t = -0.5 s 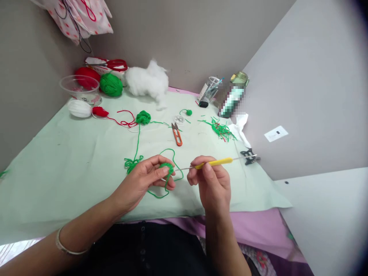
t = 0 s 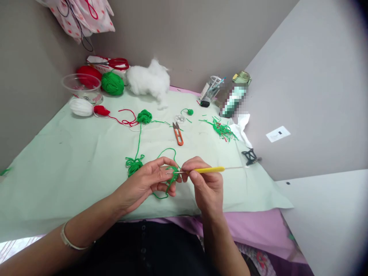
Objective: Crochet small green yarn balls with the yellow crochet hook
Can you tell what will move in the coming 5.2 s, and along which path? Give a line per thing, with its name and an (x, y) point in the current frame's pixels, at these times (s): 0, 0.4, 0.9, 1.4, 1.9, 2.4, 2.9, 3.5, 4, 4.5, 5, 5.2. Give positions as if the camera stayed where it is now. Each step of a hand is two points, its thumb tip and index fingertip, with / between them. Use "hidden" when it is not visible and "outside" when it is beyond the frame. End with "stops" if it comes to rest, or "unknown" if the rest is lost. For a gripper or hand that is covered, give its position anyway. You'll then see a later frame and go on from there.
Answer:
yellow crochet hook: (208, 170) (194, 180) (203, 174) (207, 174) (203, 181) (210, 182) (216, 181) (215, 169) (219, 165) (223, 189) (215, 207) (224, 188)
small green crocheted ball in progress: (172, 173) (175, 176) (181, 167) (180, 166) (175, 166) (178, 168) (177, 172) (176, 175) (174, 177) (172, 176) (178, 177) (174, 175)
green working yarn strand: (172, 150) (171, 149) (164, 157) (161, 149) (166, 155) (168, 149) (169, 149) (171, 154) (173, 157) (171, 156) (173, 158) (170, 158)
left hand: (177, 170)/(179, 170) (180, 166)/(182, 170) (152, 143)/(144, 169) (177, 171)/(164, 175) (177, 172)/(184, 143) (181, 175)/(180, 142) (180, 178)/(178, 138) (181, 184)/(181, 145) (173, 184)/(185, 154) (177, 182)/(183, 152) (180, 175)/(183, 154) (178, 178)/(178, 149)
right hand: (189, 171)/(183, 169) (178, 174)/(173, 166) (185, 164)/(185, 160) (187, 160)/(185, 158) (183, 161)/(179, 159) (188, 165)/(188, 161) (191, 168)/(188, 164) (207, 166)/(196, 167) (205, 167)/(194, 170) (195, 184)/(185, 179) (187, 181)/(179, 175) (200, 178)/(190, 175)

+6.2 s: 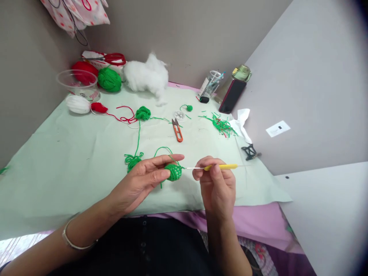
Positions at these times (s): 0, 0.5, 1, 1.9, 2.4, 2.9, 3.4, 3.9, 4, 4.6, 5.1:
yellow crochet hook: (221, 167) (211, 166) (213, 162) (217, 198) (218, 194) (215, 172) (213, 179) (217, 170) (216, 168) (209, 165) (214, 181)
small green crocheted ball in progress: (174, 172) (175, 176) (171, 178) (172, 175) (174, 174) (167, 178) (171, 177) (169, 175) (169, 175) stops
green working yarn strand: (171, 156) (171, 158) (172, 163) (171, 159) (170, 158) (170, 162) stops
left hand: (173, 170)/(181, 157) (180, 183)/(184, 156) (176, 185)/(181, 175) (178, 180)/(182, 158) (178, 174)/(180, 152) (170, 184)/(181, 163) (174, 180)/(181, 158) (170, 172)/(177, 159) (170, 174)/(177, 161) (177, 185)/(180, 158) (177, 185)/(178, 157)
right hand: (212, 162)/(201, 166) (200, 164)/(188, 166) (203, 164)/(189, 167) (189, 185)/(180, 177) (195, 182)/(187, 174) (202, 172)/(192, 172) (191, 175)/(182, 172) (208, 166)/(198, 166) (208, 165)/(198, 168) (199, 164)/(188, 169) (194, 180)/(182, 176)

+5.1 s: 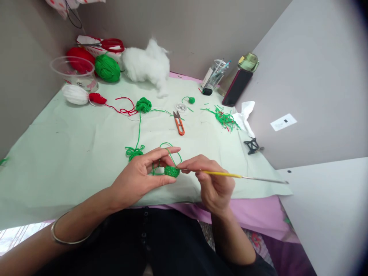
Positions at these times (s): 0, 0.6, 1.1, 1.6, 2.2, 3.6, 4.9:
yellow crochet hook: (220, 174) (218, 180) (214, 158) (215, 158) (218, 161) (210, 163) (209, 177)
left hand: (180, 177)/(181, 150) (177, 171)/(178, 146) (177, 175)/(181, 151) (176, 173)/(181, 160) (175, 171)/(180, 159) (179, 178)/(178, 144) (174, 174)/(177, 143)
right hand: (198, 173)/(186, 168) (195, 173)/(187, 166) (209, 156)/(200, 158) (207, 153)/(198, 157) (209, 157)/(199, 159) (202, 162)/(191, 164) (187, 170)/(177, 168)

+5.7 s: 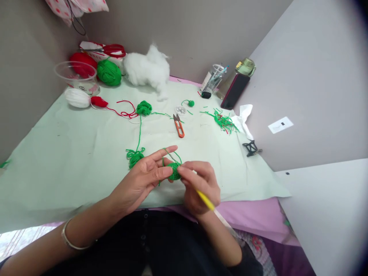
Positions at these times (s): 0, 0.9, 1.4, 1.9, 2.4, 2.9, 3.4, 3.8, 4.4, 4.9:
yellow crochet hook: (205, 199) (218, 167) (209, 169) (210, 157) (209, 171) (205, 158) (205, 166) (205, 191) (212, 200) (215, 168)
small green crocheted ball in progress: (174, 171) (170, 168) (174, 174) (170, 176) (171, 176) (169, 175) (167, 176) (169, 171) (173, 172) (168, 174)
left hand: (176, 167)/(177, 146) (170, 165)/(176, 148) (176, 181)/(177, 146) (171, 173)/(183, 151) (180, 183)/(181, 148) (174, 179)/(179, 149) (171, 179)/(179, 154) (175, 175)/(175, 148) (176, 171)/(181, 151) (172, 181)/(179, 152)
right hand: (185, 175)/(177, 168) (204, 163)/(194, 160) (192, 166)/(182, 164) (206, 154)/(197, 161) (188, 170)/(182, 167) (193, 162)/(185, 165) (187, 169)/(176, 171) (181, 177)/(170, 173) (183, 182)/(180, 176) (201, 168)/(194, 167)

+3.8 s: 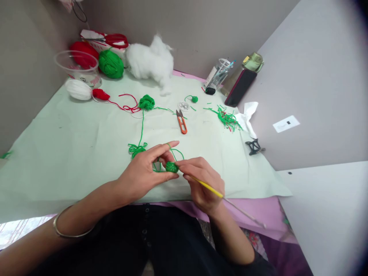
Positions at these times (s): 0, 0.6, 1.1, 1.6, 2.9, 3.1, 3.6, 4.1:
yellow crochet hook: (209, 188) (216, 197) (221, 165) (217, 171) (215, 161) (215, 159) (211, 165) (201, 156)
small green crocheted ball in progress: (172, 167) (177, 168) (171, 170) (175, 173) (176, 179) (175, 182) (177, 179) (169, 161)
green working yarn strand: (172, 151) (174, 153) (172, 154) (173, 159) (172, 157) (171, 158) (173, 158) (170, 146)
left hand: (178, 171)/(179, 144) (180, 167)/(185, 147) (176, 177)/(183, 148) (182, 180)/(184, 150) (176, 183)/(182, 146) (175, 182)/(182, 148) (183, 185)/(184, 148) (170, 164)/(177, 141)
right hand: (184, 174)/(174, 169) (186, 178)/(184, 172) (206, 164)/(198, 164) (197, 166)/(193, 164) (204, 162)/(198, 163) (204, 161)/(198, 165) (199, 165)/(193, 166) (185, 155)/(181, 154)

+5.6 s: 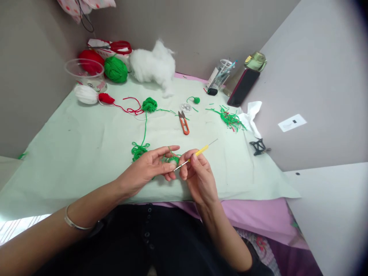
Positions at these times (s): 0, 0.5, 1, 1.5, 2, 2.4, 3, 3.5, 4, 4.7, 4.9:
yellow crochet hook: (198, 153) (193, 154) (196, 153) (197, 150) (209, 159) (214, 169) (213, 154) (218, 158) (220, 165) (212, 175) (216, 164)
small green crocheted ball in progress: (173, 161) (170, 164) (172, 160) (174, 159) (177, 166) (176, 164) (191, 171) (191, 168) (185, 161) (184, 166) (179, 159)
green working yarn strand: (170, 150) (172, 153) (165, 143) (167, 145) (166, 138) (165, 137) (170, 143) (161, 139) (172, 144) (174, 146) (164, 138)
left hand: (179, 163)/(181, 148) (182, 167)/(184, 153) (178, 158)/(174, 139) (180, 166)/(179, 143) (182, 172)/(169, 119) (183, 173)/(168, 120) (145, 114)/(139, 126) (80, 69)/(128, 105) (186, 168)/(183, 133) (190, 172)/(181, 139) (183, 166)/(172, 124)
right hand: (191, 153)/(186, 159) (186, 156)/(180, 164) (192, 151)/(188, 151) (193, 144)/(191, 146) (195, 159)/(192, 156) (192, 161)/(188, 158) (206, 154)/(199, 157) (208, 155)/(201, 157) (202, 158)/(198, 157) (193, 160)/(189, 157) (196, 155)/(193, 153)

